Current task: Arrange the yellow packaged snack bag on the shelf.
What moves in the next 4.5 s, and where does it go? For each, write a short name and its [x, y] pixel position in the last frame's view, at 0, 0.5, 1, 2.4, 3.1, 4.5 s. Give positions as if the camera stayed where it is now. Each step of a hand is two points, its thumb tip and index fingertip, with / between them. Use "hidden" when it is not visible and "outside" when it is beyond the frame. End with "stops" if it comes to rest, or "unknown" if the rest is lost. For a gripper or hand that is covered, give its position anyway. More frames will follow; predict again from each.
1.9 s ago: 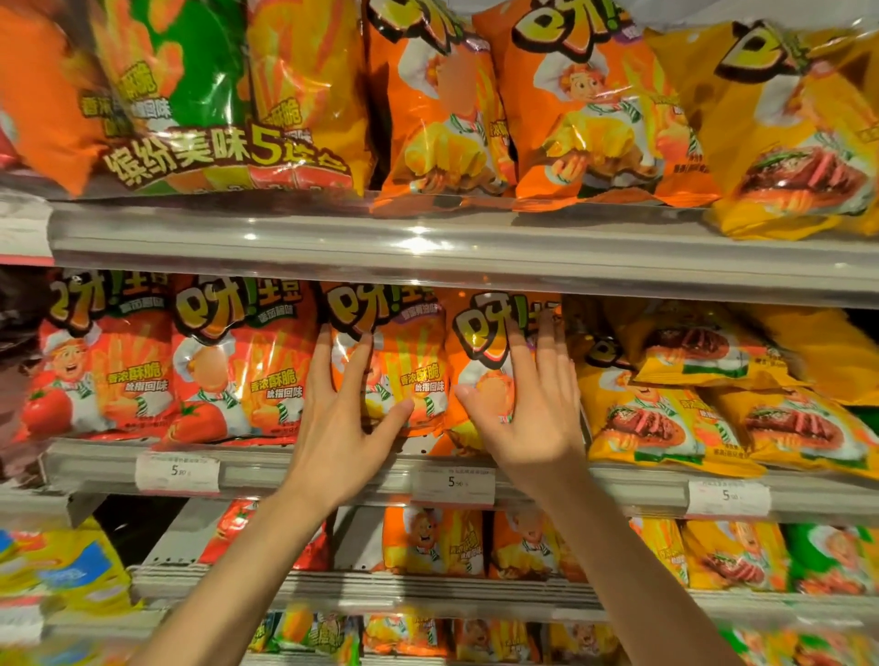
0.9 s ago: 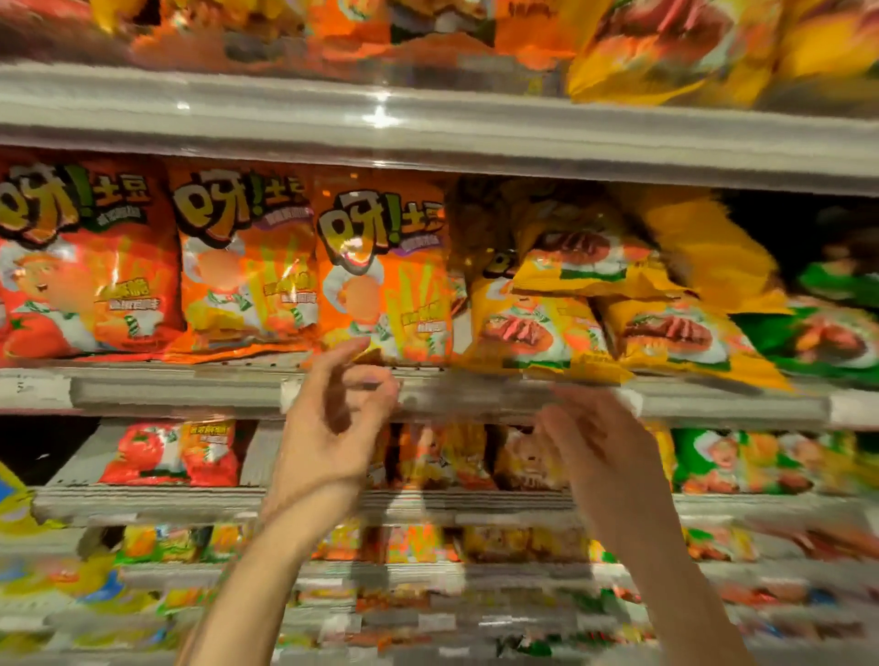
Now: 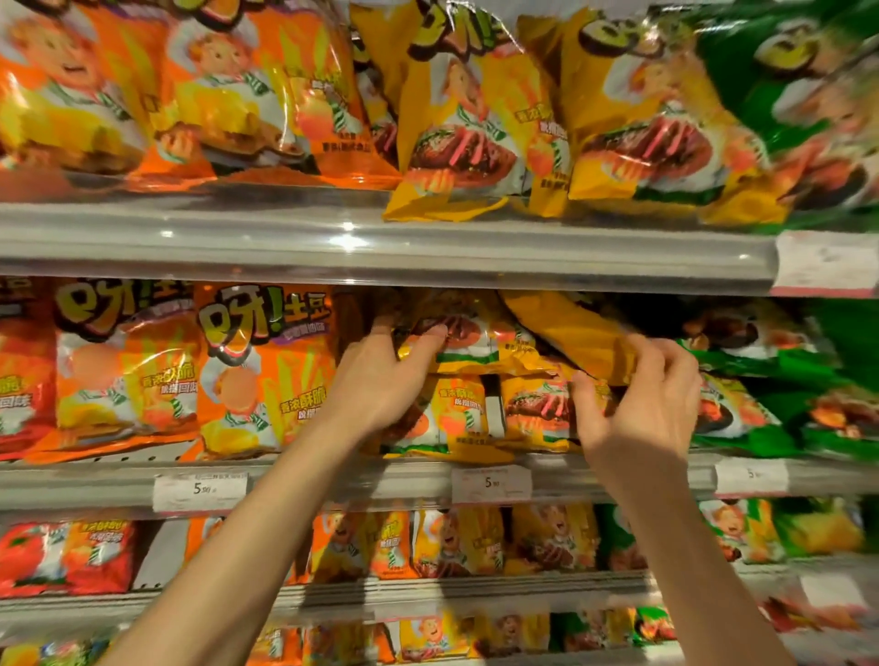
yellow snack bag: [467, 334] [446, 344] [437, 351] [423, 358] [430, 391] [221, 419]
yellow snack bag: [442, 419] [442, 419] [442, 419] [442, 419] hidden [409, 381]
yellow snack bag: [574, 334] [547, 330] [540, 337] [577, 340] [606, 344] [606, 344]
left hand: [439, 323]/[399, 319] [418, 324]/[385, 312] [416, 326]/[378, 308] [400, 346]/[362, 310] [390, 401]/[369, 330] [189, 373]/[150, 324]
right hand: [582, 377]/[625, 345] [573, 364]/[606, 330] [536, 352]/[573, 324] [555, 344]/[608, 331] [475, 341]/[502, 328] [395, 365]/[460, 328]

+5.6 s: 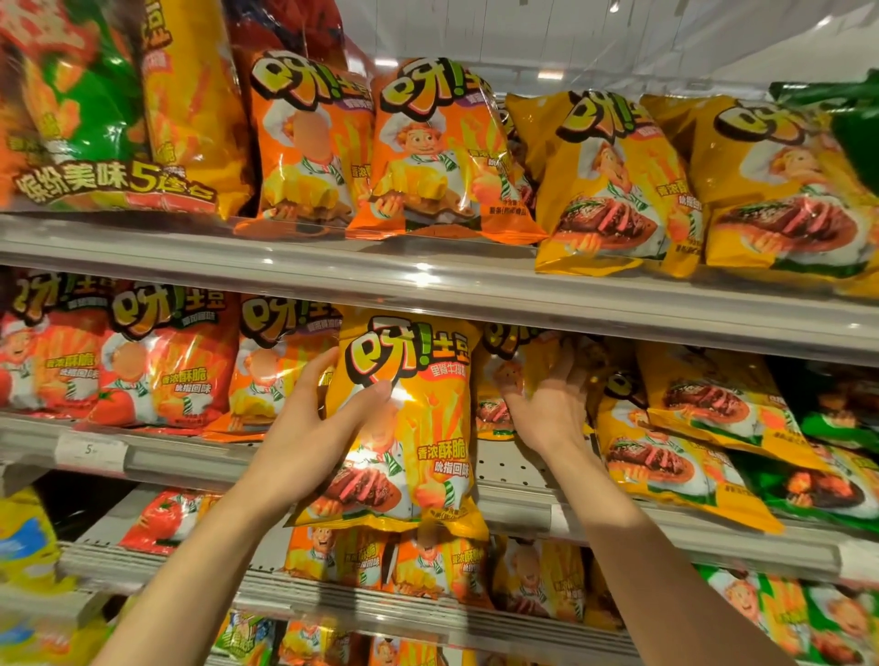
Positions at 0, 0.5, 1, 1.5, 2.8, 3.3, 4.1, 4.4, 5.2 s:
yellow snack bag: [398, 423] [429, 424] [530, 408] [536, 410] [539, 399] [539, 399] [539, 399] [539, 399] hidden
yellow snack bag: [714, 398] [714, 398] [714, 398] [714, 398] [714, 398] [721, 399] [701, 430] [696, 453] [552, 443]
yellow snack bag: [666, 460] [666, 460] [666, 460] [666, 460] [666, 460] [666, 460] [666, 460] [662, 452] [652, 432]
left hand: [381, 382]/[339, 335] [417, 388]/[369, 338] [513, 377]/[471, 338] [524, 395]/[486, 348] [620, 471]/[594, 450] [732, 403]/[664, 366] [702, 413]/[663, 401] [716, 401]/[641, 364] [555, 423]/[517, 366]
right hand: [496, 368]/[555, 367] [533, 362]/[554, 364] [548, 364]/[588, 360] [555, 388]/[601, 360] [765, 506]/[750, 517] [842, 452]/[823, 428] [776, 393]/[775, 390] [785, 431]/[788, 399] [619, 411]/[675, 394]

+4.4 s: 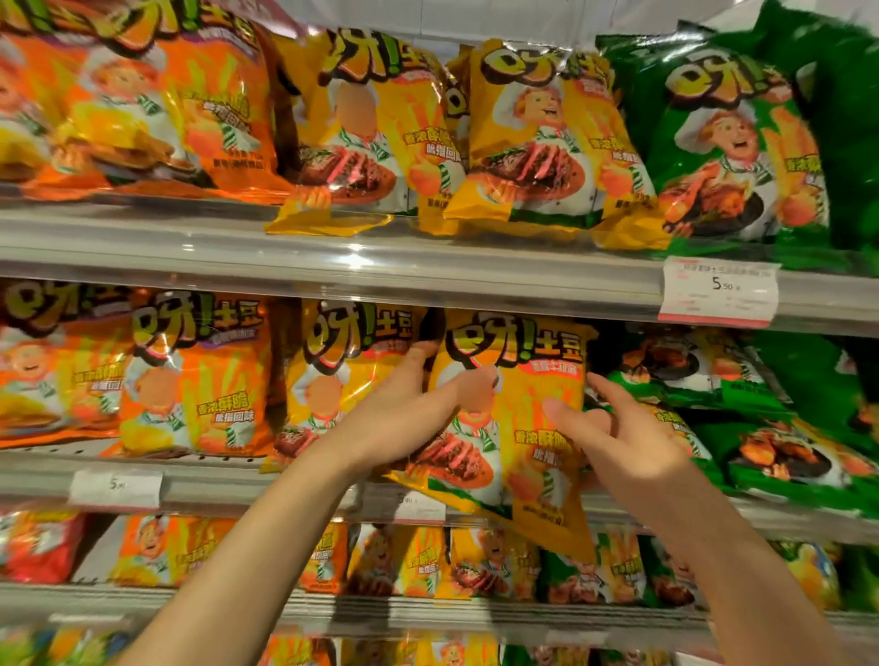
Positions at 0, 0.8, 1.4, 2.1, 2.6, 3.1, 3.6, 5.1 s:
yellow snack bag: [350, 368] hidden hidden hidden hidden [359, 383] [357, 383] [389, 388]
yellow snack bag: [505, 419] [347, 420] [321, 422] [338, 420] [379, 411] [474, 381] [472, 384] [499, 391]
yellow snack bag: [492, 425] [475, 401] [479, 385] [479, 357] [484, 369] hidden hidden hidden
left hand: [487, 364]/[446, 331] [315, 398]/[285, 340] [284, 394]/[256, 340] [307, 395]/[275, 337] [357, 390]/[317, 334] [365, 361]/[334, 333] [378, 387]/[351, 340] [523, 539]/[530, 515]
right hand: [551, 390]/[582, 358] [436, 382]/[512, 360] [462, 359]/[520, 338] [446, 361]/[513, 344] [497, 334]/[503, 336] [486, 346]/[508, 334] [433, 378]/[508, 341] [682, 567]/[666, 551]

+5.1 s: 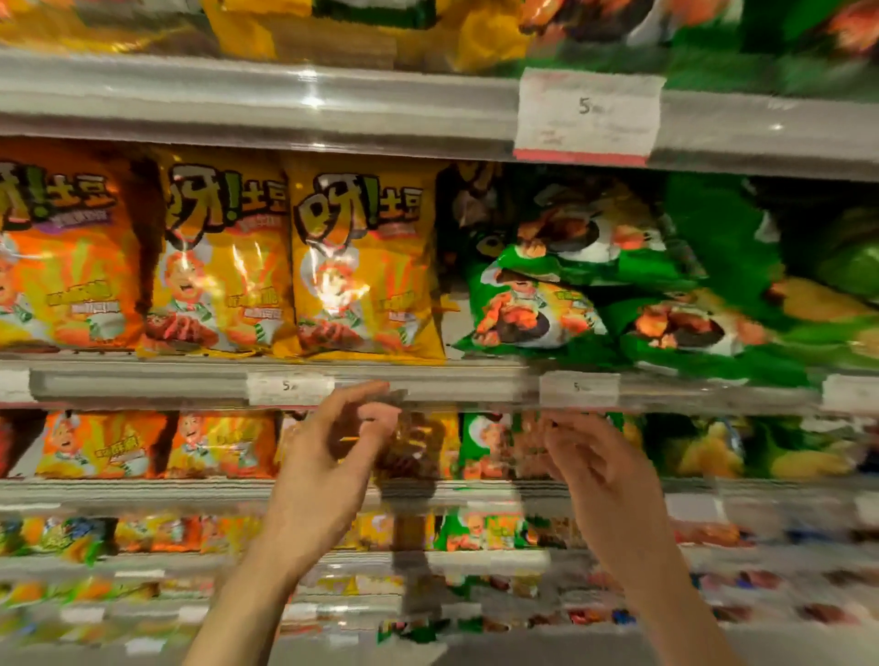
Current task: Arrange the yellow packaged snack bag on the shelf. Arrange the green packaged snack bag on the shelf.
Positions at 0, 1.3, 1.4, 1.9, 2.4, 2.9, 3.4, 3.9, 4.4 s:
green snack bag: [591, 231] [575, 236] [578, 237] [535, 254] [524, 269] [535, 274] stops
green snack bag: [721, 233] [721, 233] [721, 233] [721, 233] [721, 233] [680, 239] [688, 244] [685, 242] [695, 252]
left hand: [386, 414]/[394, 391] [563, 232]/[515, 204] [573, 233]/[532, 194] [530, 267]/[507, 223] [515, 255]/[484, 220] [532, 243]/[478, 210] [528, 237]/[477, 209] [526, 241]/[477, 214] [520, 245]/[470, 217]
right hand: [552, 437]/[541, 423] [674, 251]/[677, 240] [669, 239]/[676, 224] [589, 216]/[602, 203] [592, 245]/[591, 213] [702, 279]/[764, 219] [703, 295]/[750, 231] [692, 266]/[740, 228] [706, 283]/[739, 222]

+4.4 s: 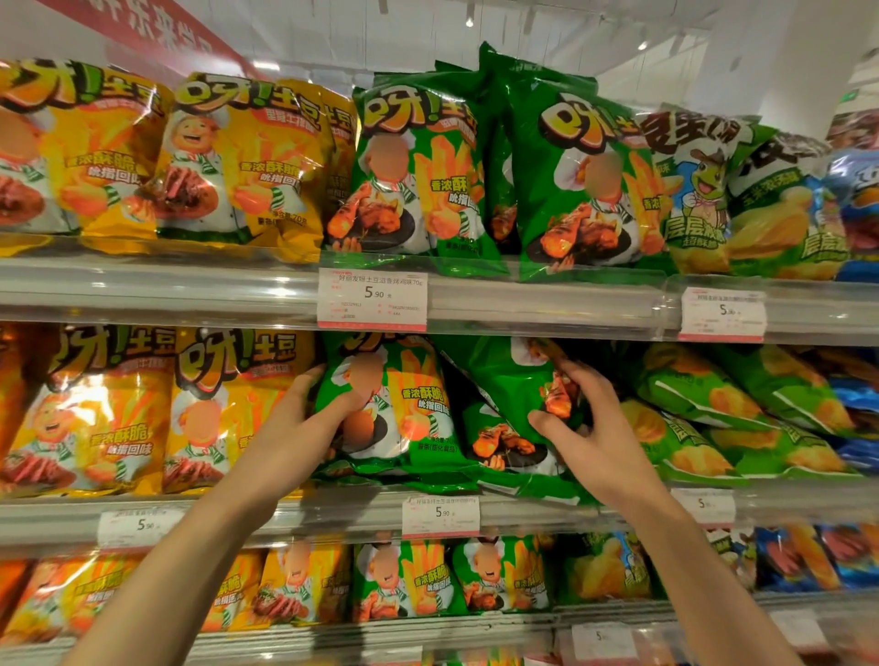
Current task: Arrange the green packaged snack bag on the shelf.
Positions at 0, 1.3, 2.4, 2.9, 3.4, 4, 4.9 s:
green snack bag: [389, 408] [370, 449] [206, 437] [234, 436] [236, 437] [360, 423] [386, 407]
green snack bag: [398, 481] hidden [380, 400] [397, 383] [388, 377] hidden hidden
green snack bag: [522, 384] [569, 376] stops
left hand: [360, 386]/[331, 359] [337, 429]/[321, 364] [168, 422]/[155, 369] [196, 416]/[175, 367] [197, 425]/[175, 375] [343, 404]/[318, 373] [367, 398]/[337, 358]
right hand: [527, 412]/[553, 360] [405, 406]/[453, 365] [359, 395]/[416, 360] [353, 396]/[438, 390] [360, 377]/[404, 404] [393, 362]/[428, 358] [406, 378]/[435, 377]

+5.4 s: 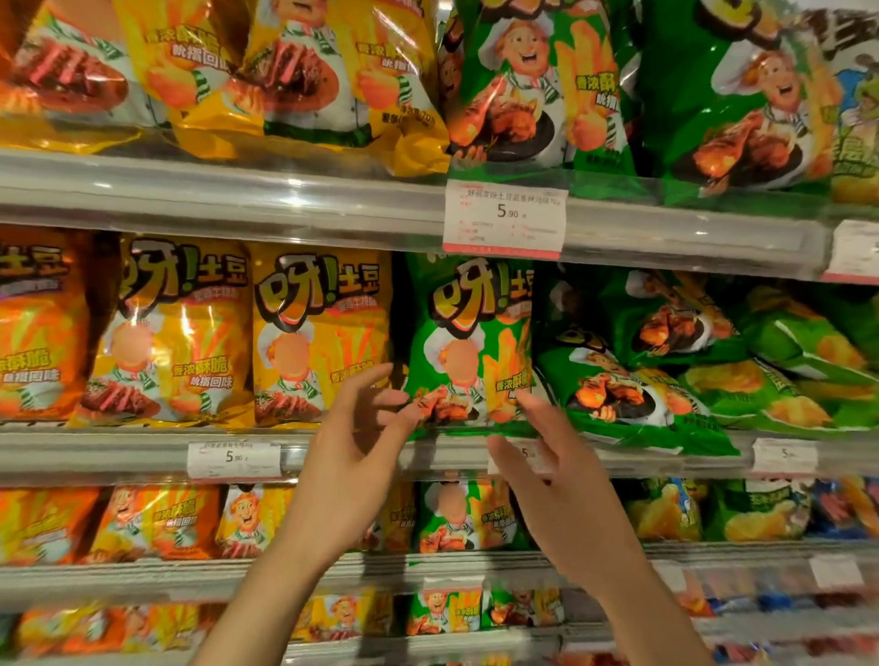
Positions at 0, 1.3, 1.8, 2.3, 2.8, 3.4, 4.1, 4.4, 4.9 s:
green snack bag: [666, 319] [675, 320] [668, 330] [676, 369] [611, 399] [513, 387] [517, 384] [526, 382] [572, 383]
green snack bag: [625, 398] [625, 398] [625, 398] hidden hidden [605, 380] [583, 341] [584, 328] [625, 329]
left hand: [412, 407]/[399, 364] [688, 336]/[622, 290] [660, 345]/[600, 299] [672, 320]/[591, 290] [617, 340]/[544, 304] [497, 346]/[458, 298] [497, 345]/[453, 296] [504, 345]/[463, 293] [566, 346]/[493, 292]
right hand: [490, 438]/[510, 380] [746, 349]/[757, 306] [750, 312]/[718, 324] [728, 329]/[698, 325] [665, 384]/[638, 352] [583, 359]/[627, 338] [565, 350]/[632, 324] [557, 342]/[617, 307] [642, 305]/[624, 300]

